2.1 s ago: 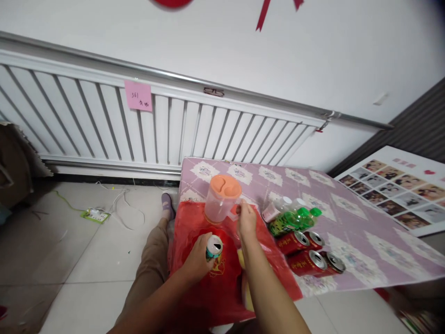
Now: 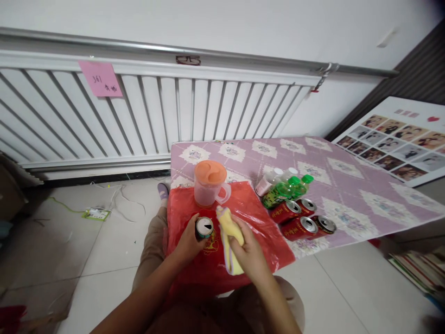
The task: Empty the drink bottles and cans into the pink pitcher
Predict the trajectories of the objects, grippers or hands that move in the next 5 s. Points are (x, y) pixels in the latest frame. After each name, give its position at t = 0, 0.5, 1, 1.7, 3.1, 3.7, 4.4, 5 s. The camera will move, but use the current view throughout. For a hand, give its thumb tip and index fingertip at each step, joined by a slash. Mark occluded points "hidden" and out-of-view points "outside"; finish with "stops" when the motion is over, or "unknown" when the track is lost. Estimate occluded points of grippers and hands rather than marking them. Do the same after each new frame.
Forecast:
yellow cloth: (230, 241) (212, 226) (222, 218) (215, 224) (218, 233) (241, 251) (225, 254) (224, 254)
left hand: (206, 238)/(200, 215) (211, 238)/(206, 220) (206, 237)/(204, 219) (208, 240)/(204, 220) (208, 239)/(204, 219) (205, 239)/(202, 216) (211, 238)/(205, 213) (215, 238)/(206, 215)
right hand: (232, 235)/(231, 217) (209, 233)/(204, 231) (226, 222)/(219, 214) (212, 232)/(206, 227) (226, 242)/(213, 233) (242, 242)/(237, 227) (224, 239)/(223, 224) (224, 242)/(223, 226)

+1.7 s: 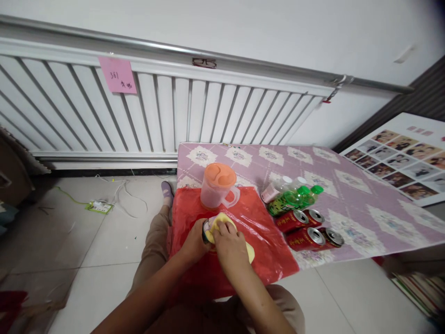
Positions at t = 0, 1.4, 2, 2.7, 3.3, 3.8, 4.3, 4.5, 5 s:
teal drink can: (207, 232) (209, 232) (209, 232) (216, 231) (215, 231) (224, 234) stops
yellow cloth: (224, 228) (226, 237) (252, 259) (239, 261) (239, 262) (245, 262) (251, 264) (248, 263) (250, 260)
left hand: (214, 243)/(210, 222) (213, 242)/(210, 222) (211, 242)/(209, 218) (219, 242)/(213, 216) (223, 242)/(215, 218) (220, 245)/(219, 218) (226, 250)/(221, 221) (224, 247)/(219, 222) (222, 245)/(220, 219)
right hand: (218, 235)/(212, 230) (233, 247)/(219, 236) (249, 248)/(244, 233) (232, 243)/(230, 229) (230, 246)/(230, 231) (236, 245)/(236, 229) (238, 247)/(237, 230) (235, 248)/(235, 230) (237, 243)/(238, 226)

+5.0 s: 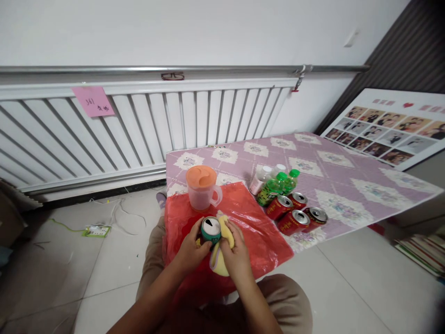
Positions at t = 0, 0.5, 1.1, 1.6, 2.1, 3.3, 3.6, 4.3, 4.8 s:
teal drink can: (210, 231) (211, 242) (202, 229) (196, 228) (206, 236) (245, 246) (273, 236) (270, 224) (270, 224)
yellow cloth: (222, 248) (227, 251) (222, 254) (256, 256) (252, 245) (275, 256) stops
left hand: (209, 242)/(206, 218) (212, 254)/(210, 226) (205, 240)/(196, 222) (199, 235)/(191, 217) (209, 247)/(203, 223) (225, 256)/(220, 231) (212, 246)/(208, 235) (209, 251)/(206, 241) (207, 250)/(205, 241)
right hand: (224, 237)/(223, 221) (227, 240)/(221, 223) (219, 246)/(217, 228) (255, 251)/(247, 235) (238, 250)/(238, 234) (242, 259)/(250, 232) (267, 239)/(280, 227) (265, 226)/(279, 217) (267, 228)/(280, 219)

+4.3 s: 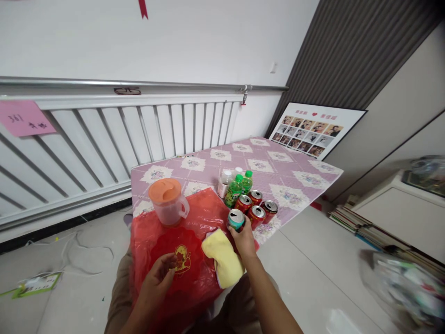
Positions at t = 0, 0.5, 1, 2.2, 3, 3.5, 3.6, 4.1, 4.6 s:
yellow cloth: (223, 257) (223, 257) (223, 257) (223, 257) (218, 246) (201, 247) (200, 248) (203, 247) (213, 245)
left hand: (177, 267)/(175, 256) (176, 266)/(174, 256) (177, 265)/(176, 255) (161, 259)/(159, 249) (150, 260)/(148, 249) (156, 294)/(144, 265) (157, 301)/(147, 268) (155, 314)/(150, 274) (152, 320)/(150, 277)
right hand: (231, 225)/(241, 214) (233, 227)/(243, 215) (232, 220)/(240, 207) (232, 220)/(234, 210) (231, 249)/(229, 235) (217, 254)/(213, 241) (216, 254)/(213, 241) (222, 251)/(218, 239) (227, 251)/(222, 237)

